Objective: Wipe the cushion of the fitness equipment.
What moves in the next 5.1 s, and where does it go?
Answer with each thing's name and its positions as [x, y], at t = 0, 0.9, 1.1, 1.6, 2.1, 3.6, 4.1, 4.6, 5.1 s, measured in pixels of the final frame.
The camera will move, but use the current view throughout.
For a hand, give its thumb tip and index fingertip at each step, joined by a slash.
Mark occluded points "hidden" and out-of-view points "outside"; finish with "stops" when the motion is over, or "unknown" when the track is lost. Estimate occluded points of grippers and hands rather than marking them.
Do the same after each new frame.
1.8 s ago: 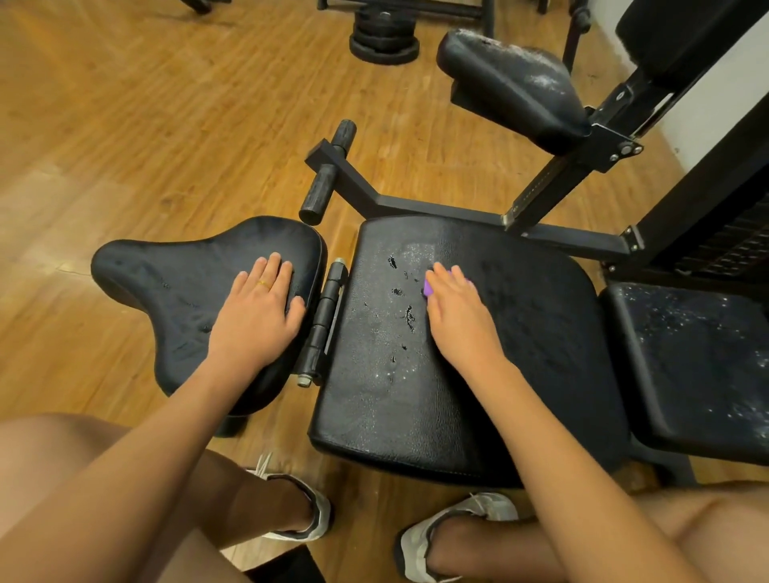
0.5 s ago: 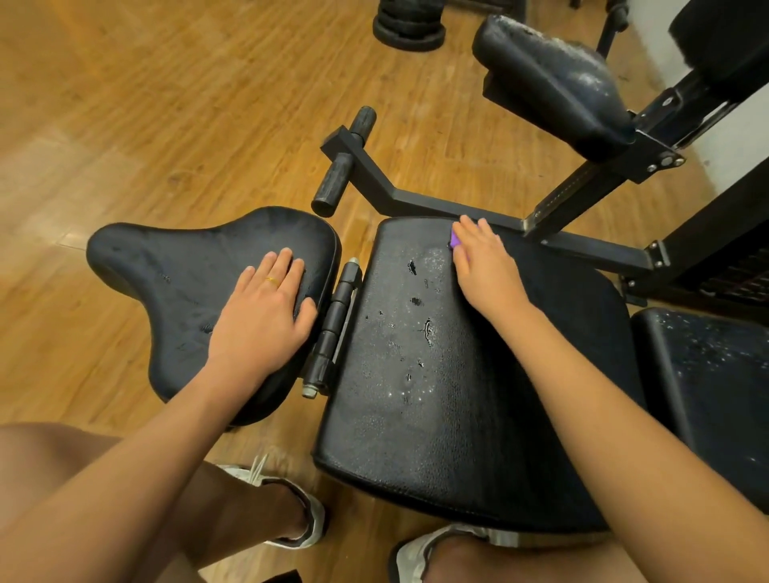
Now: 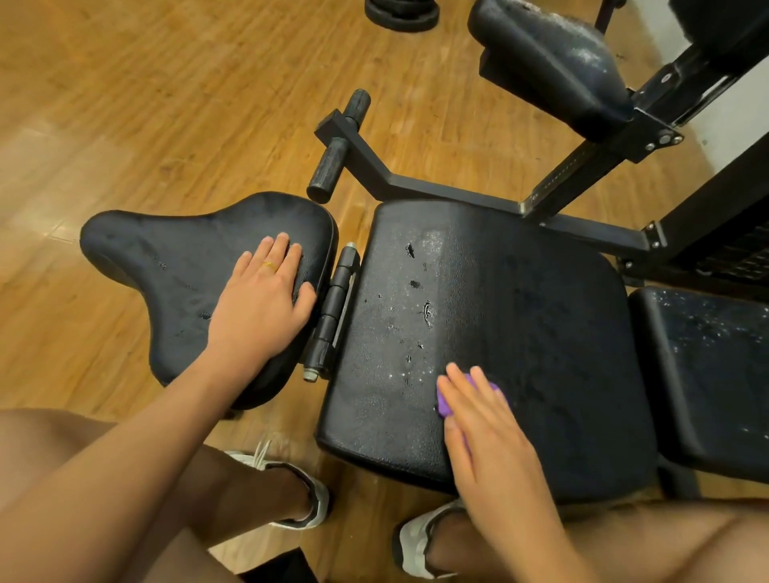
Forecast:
purple cleaning sponge: [461, 396] [452, 378] [482, 420] [372, 401] [417, 422] [436, 233] [427, 355] [438, 329] [437, 267]
right hand: [451, 417]/[436, 383] [454, 386]/[444, 358] [481, 439]/[466, 402] [352, 438]/[339, 404] [402, 455]/[387, 417] [439, 243]/[437, 239] [426, 372]/[417, 352] [441, 341]/[432, 334] [442, 281]/[437, 273]

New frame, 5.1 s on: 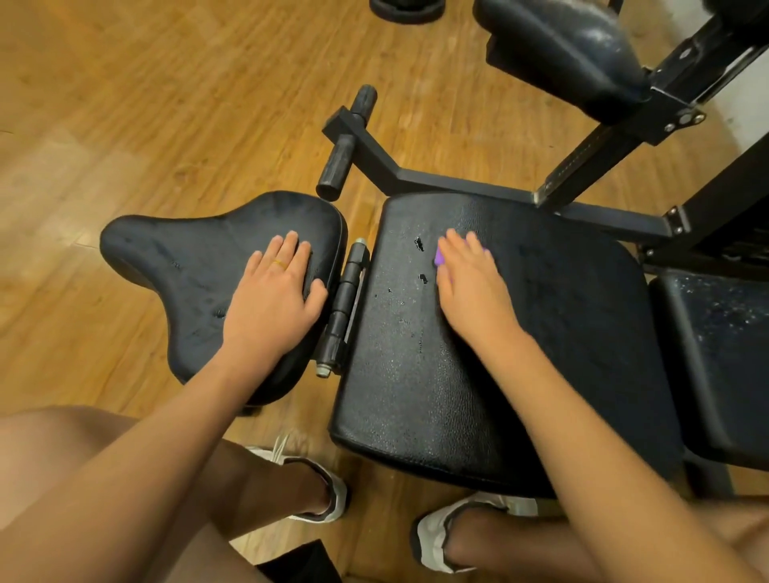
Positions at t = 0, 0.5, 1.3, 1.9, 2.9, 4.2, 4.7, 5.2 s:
purple cleaning sponge: [445, 257] [438, 296] [429, 341] [411, 201] [393, 298] [421, 345] [552, 434] [667, 496]
left hand: [316, 279]/[301, 248] [313, 279]/[299, 247] [317, 278]/[302, 248] [315, 277]/[300, 248] [315, 279]/[300, 247] [310, 283]/[297, 254] [414, 344]/[413, 293] [447, 369]/[448, 317]
right hand: [449, 271]/[444, 263] [439, 313]/[433, 302] [413, 353]/[411, 319] [410, 210]/[412, 202] [383, 315]/[377, 290] [402, 357]/[400, 318] [565, 456]/[563, 415] [685, 492]/[705, 463]

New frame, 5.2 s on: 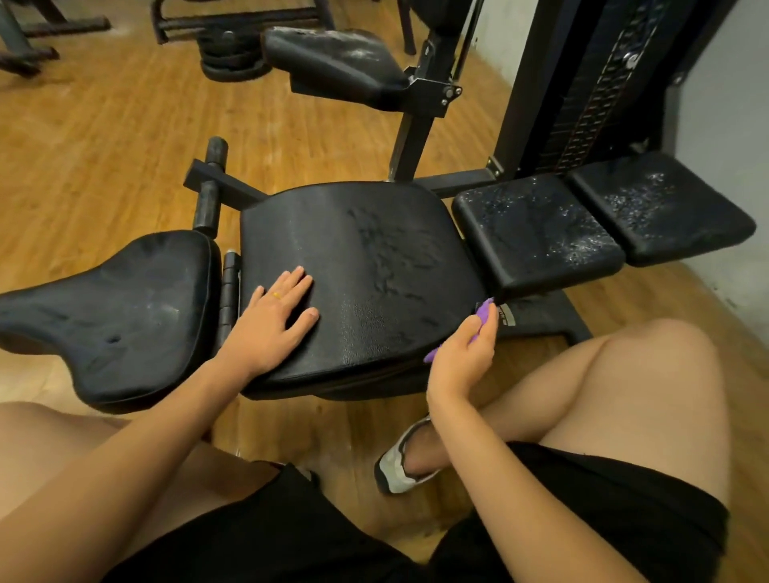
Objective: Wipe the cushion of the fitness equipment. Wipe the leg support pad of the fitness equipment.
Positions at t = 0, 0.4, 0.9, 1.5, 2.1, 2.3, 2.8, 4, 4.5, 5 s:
purple cleaning sponge: [473, 322] [469, 329] [463, 328] [465, 321] [443, 330] [379, 346] [368, 350] [344, 358] [383, 301] [547, 184]
left hand: [316, 307]/[308, 274] [316, 311]/[310, 276] [315, 308]/[306, 274] [318, 310]/[311, 276] [318, 312]/[311, 277] [316, 311]/[310, 278] [188, 318]/[185, 291] [189, 320]/[184, 292] [322, 262]/[322, 230] [465, 218]/[457, 185]
right hand: [476, 312]/[488, 292] [485, 319]/[498, 303] [464, 316]/[487, 300] [474, 351]/[443, 337] [454, 355]/[420, 354] [384, 379]/[350, 375] [393, 380]/[338, 380] [377, 382]/[322, 384] [401, 312]/[370, 284] [556, 199]/[539, 178]

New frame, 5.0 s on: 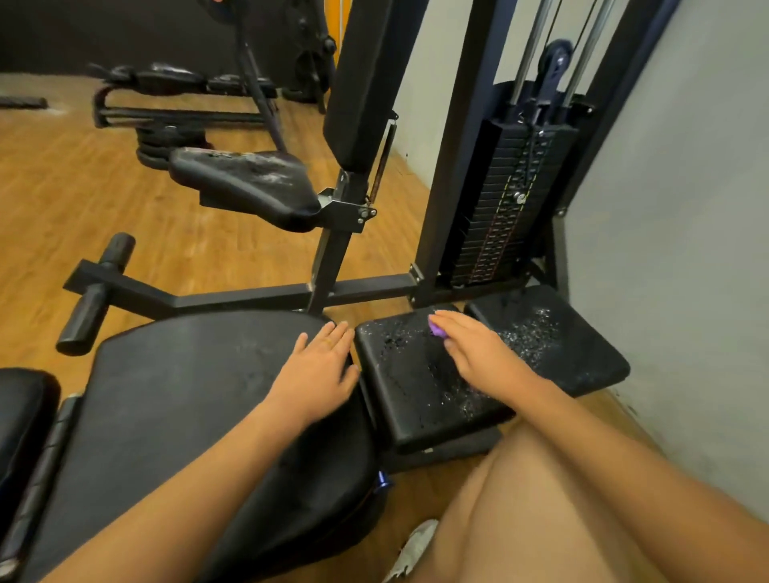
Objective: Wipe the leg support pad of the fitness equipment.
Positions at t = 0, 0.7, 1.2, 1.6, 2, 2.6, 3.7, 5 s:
purple cleaning sponge: [439, 327] [458, 314] [462, 322] [457, 317] [477, 354] [482, 360] [405, 426] [390, 396]
left hand: [356, 362]/[351, 324] [348, 370]/[337, 338] [351, 370]/[341, 338] [345, 368]/[336, 337] [345, 373]/[336, 342] [346, 370]/[336, 340] [345, 374]/[336, 346] [338, 372]/[336, 346]
right hand: [447, 344]/[432, 321] [454, 317]/[450, 303] [468, 332]/[456, 314] [460, 325]/[451, 306] [480, 364]/[470, 344] [487, 367]/[473, 346] [412, 467]/[388, 428] [384, 400]/[371, 379]

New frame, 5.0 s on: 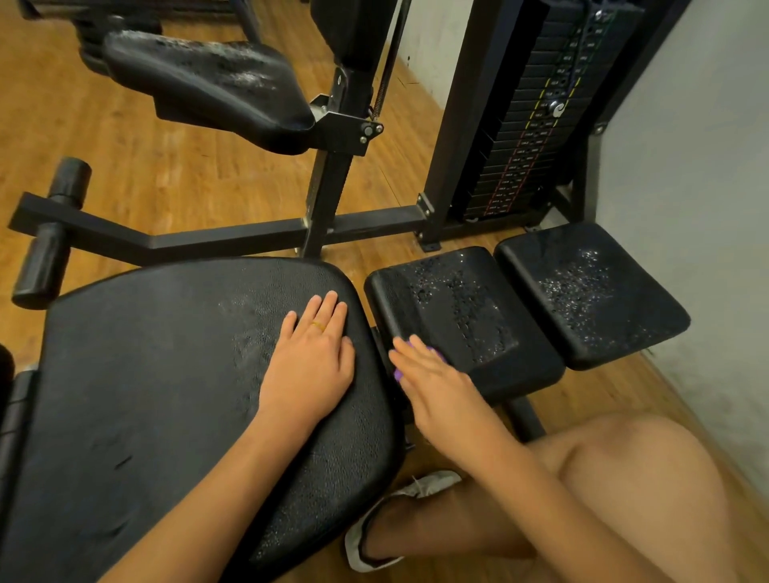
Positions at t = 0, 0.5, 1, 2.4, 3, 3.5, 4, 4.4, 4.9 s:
purple cleaning sponge: [411, 367] [425, 270] [391, 289] [527, 332] [499, 299] [484, 266] [513, 336] [466, 251] [509, 292]
right hand: [405, 372]/[387, 345] [409, 269]/[385, 268] [369, 286]/[351, 280] [536, 349]/[521, 317] [505, 308]/[491, 278] [489, 272]/[477, 250] [520, 348]/[502, 318] [473, 256]/[460, 239] [505, 302]/[496, 274]

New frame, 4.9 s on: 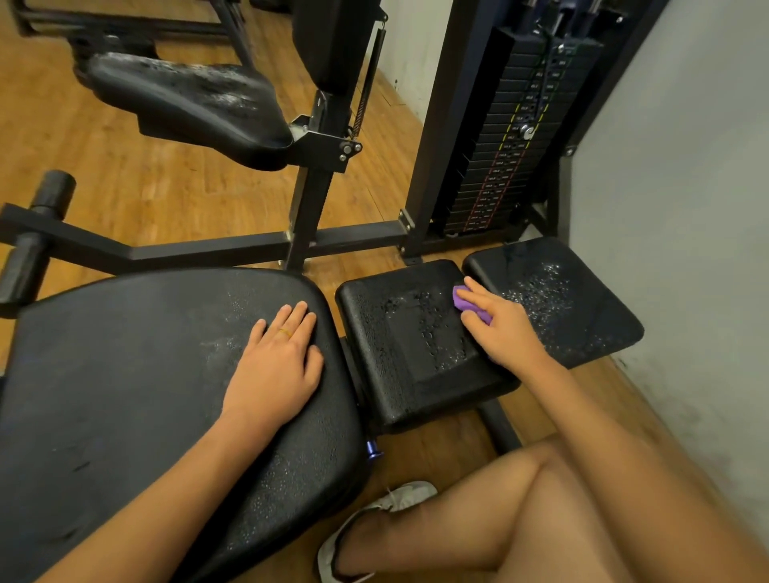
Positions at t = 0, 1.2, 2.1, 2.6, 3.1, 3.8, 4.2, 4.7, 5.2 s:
purple cleaning sponge: [470, 304] [444, 378] [384, 392] [359, 310] [350, 287] [350, 288] [373, 353] [465, 361] [473, 345]
right hand: [465, 313]/[458, 286] [442, 402]/[432, 380] [374, 409]/[367, 377] [358, 318]/[352, 291] [357, 293]/[352, 274] [352, 290]/[345, 277] [372, 361]/[363, 322] [461, 380]/[451, 355] [479, 354]/[473, 325]

